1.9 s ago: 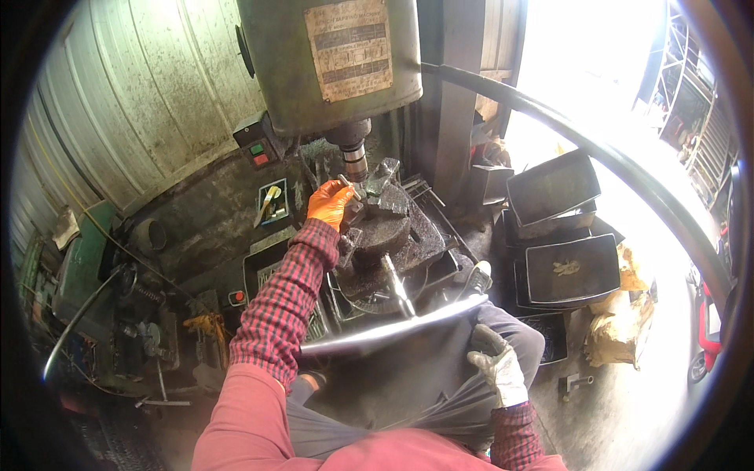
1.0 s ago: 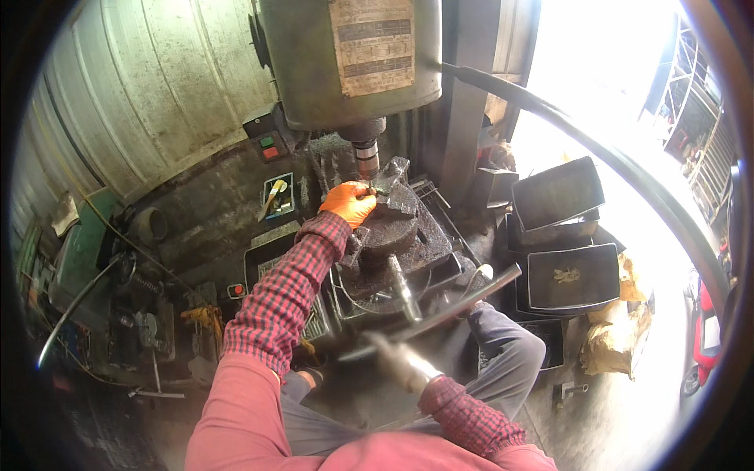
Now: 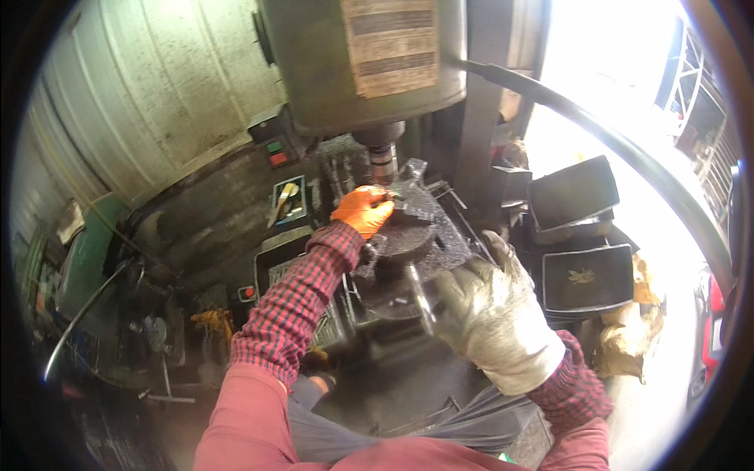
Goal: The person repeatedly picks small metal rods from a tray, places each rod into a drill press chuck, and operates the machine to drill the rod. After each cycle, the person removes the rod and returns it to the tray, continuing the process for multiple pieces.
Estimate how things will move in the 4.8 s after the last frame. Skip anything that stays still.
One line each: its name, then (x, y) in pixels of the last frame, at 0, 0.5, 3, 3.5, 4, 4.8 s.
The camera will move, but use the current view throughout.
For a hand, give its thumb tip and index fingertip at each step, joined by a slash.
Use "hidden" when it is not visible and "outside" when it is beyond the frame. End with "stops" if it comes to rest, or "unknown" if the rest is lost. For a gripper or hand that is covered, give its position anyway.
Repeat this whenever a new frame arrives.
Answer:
long drill press feed lever: (633, 154) (633, 154) hidden (625, 190) (604, 198) (595, 207)
air blow gun with hose: hidden hidden (318, 347) (318, 346) (366, 315) (359, 289)
left hand: (391, 205)/(388, 193) (269, 221)/(257, 211) (290, 332)/(276, 304) (335, 350)/(314, 337) (368, 337)/(363, 319) (368, 293)/(367, 313)
right hand: (454, 321)/(466, 282) (475, 297)/(501, 296) unknown

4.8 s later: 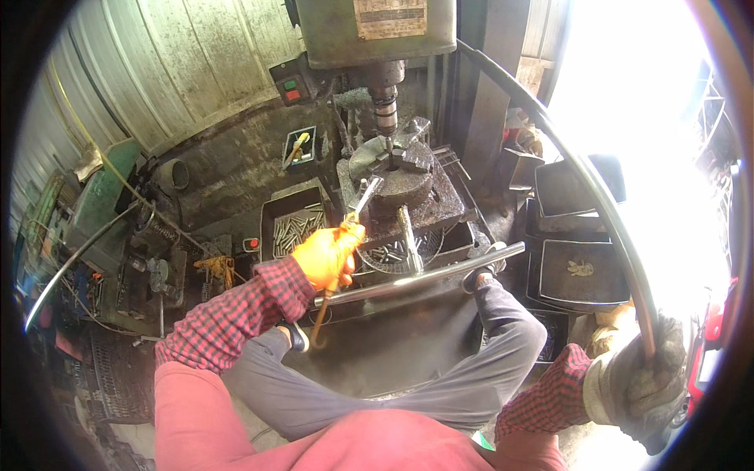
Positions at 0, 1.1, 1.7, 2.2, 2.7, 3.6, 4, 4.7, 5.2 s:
long drill press feed lever: (591, 183) (583, 177) (592, 169) (602, 164) (612, 171) (629, 160) hidden hidden (618, 98)
air blow gun with hose: (351, 220) (268, 247) (288, 253) (296, 255) (364, 207) (372, 199) (375, 185) (217, 210) (303, 285)
left hand: (359, 226)/(357, 249) (288, 260)/(277, 242) (305, 271)/(294, 249) (316, 276)/(303, 247) (379, 221)/(369, 236) (388, 202)/(380, 227) (395, 184)/(384, 212) (239, 209)/(236, 203) (321, 289)/(291, 271)
right hand: (681, 319)/(662, 362) (671, 321)/(650, 359) (682, 318)/(671, 356) (692, 300)/(691, 338) (712, 303)/(689, 346) unknown

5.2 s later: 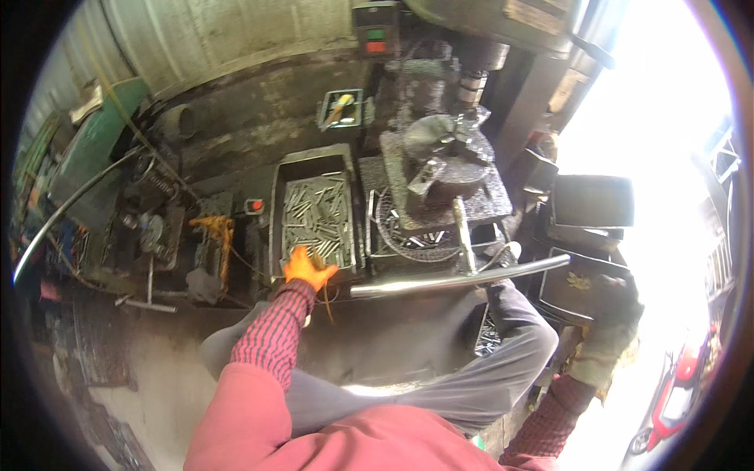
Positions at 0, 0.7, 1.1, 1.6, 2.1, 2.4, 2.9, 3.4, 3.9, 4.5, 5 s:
small metal rod: hidden hidden hidden hidden (305, 164) (382, 133) (445, 125) (447, 122) (448, 126) stops
T-handle chuck key: (472, 279) (469, 278) (473, 285) (469, 270) (471, 287) (460, 280) (467, 279) (462, 281) (454, 283) (448, 286) (454, 285)
left hand: (335, 267)/(302, 244) (249, 228)/(228, 216) (300, 229)/(292, 227) (305, 230)/(299, 226) (313, 168)/(309, 176) (371, 129)/(371, 130) (439, 120)/(438, 120) (437, 126)/(440, 121) (440, 136)/(439, 130) (443, 135)/(442, 133) (447, 134)/(445, 131)
right hand: (630, 295)/(623, 284) (597, 224)/(577, 238) (592, 248)/(583, 261) (390, 296)/(392, 279) (371, 319)/(377, 281) (510, 289)/(521, 260) (539, 287)/(561, 243) (410, 328)/(428, 245) (437, 310)/(464, 274) (387, 290)/(384, 285) (430, 282)/(411, 273)

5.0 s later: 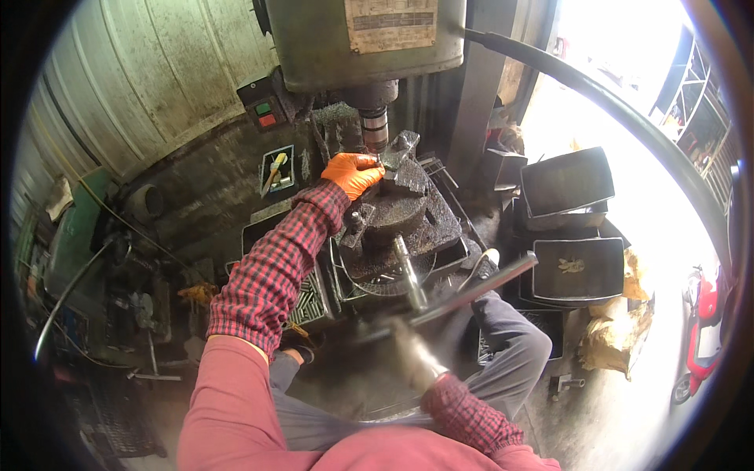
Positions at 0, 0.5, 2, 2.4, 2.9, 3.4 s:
T-handle chuck key: (423, 316) (469, 257) (417, 313) (429, 313) (421, 313) (418, 311)
small oil brush: (275, 171) (275, 171) (269, 168) (270, 178) (267, 210) (336, 163)
left hand: (381, 171)/(379, 167) (379, 168)/(374, 165) (247, 184)/(244, 180) (262, 180)/(256, 176) (243, 214)/(243, 206) (299, 181)/(298, 172)
right hand: (382, 327)/(370, 316) (413, 316)/(412, 299) (462, 266)/(487, 272) stops

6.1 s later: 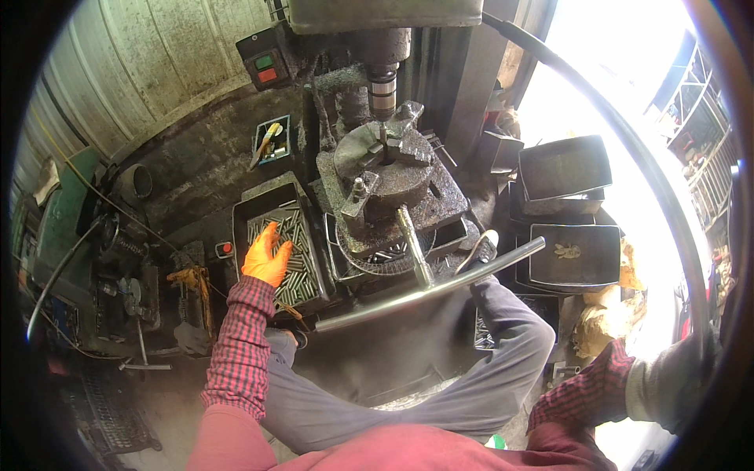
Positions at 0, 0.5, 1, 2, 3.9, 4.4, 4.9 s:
long drill press feed lever: hidden hidden hidden (614, 152) hidden hidden (677, 121)
left hand: (288, 247)/(272, 224) (289, 245)/(274, 223) (290, 247)/(275, 224) (290, 246)/(275, 223) (289, 243)/(273, 219) (288, 233)/(275, 214) (322, 191)/(309, 165)

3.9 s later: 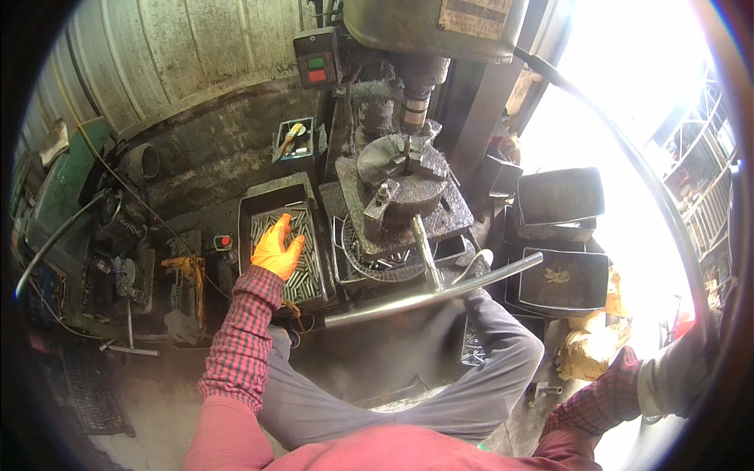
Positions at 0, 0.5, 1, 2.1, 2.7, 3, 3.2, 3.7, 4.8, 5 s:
small metal rod: (409, 147) (409, 147) (409, 147) (409, 147) (400, 145) (386, 136) (365, 134) (385, 134) (401, 147) (403, 147)
T-handle chuck key: (438, 294) (438, 294) (438, 294) (435, 288) (424, 298) (419, 305) (420, 302) (422, 298) (428, 295) (423, 301)
long drill press feed lever: hidden hidden (663, 158) (652, 137) stops
left hand: (300, 240)/(286, 216) (300, 231)/(287, 211) (346, 192)/(335, 167) (407, 164)/(390, 148) (400, 156)/(392, 153) (372, 131)/(372, 129) (349, 142)/(345, 140) (385, 139)/(388, 130) (399, 158)/(397, 153) (401, 159)/(398, 153)

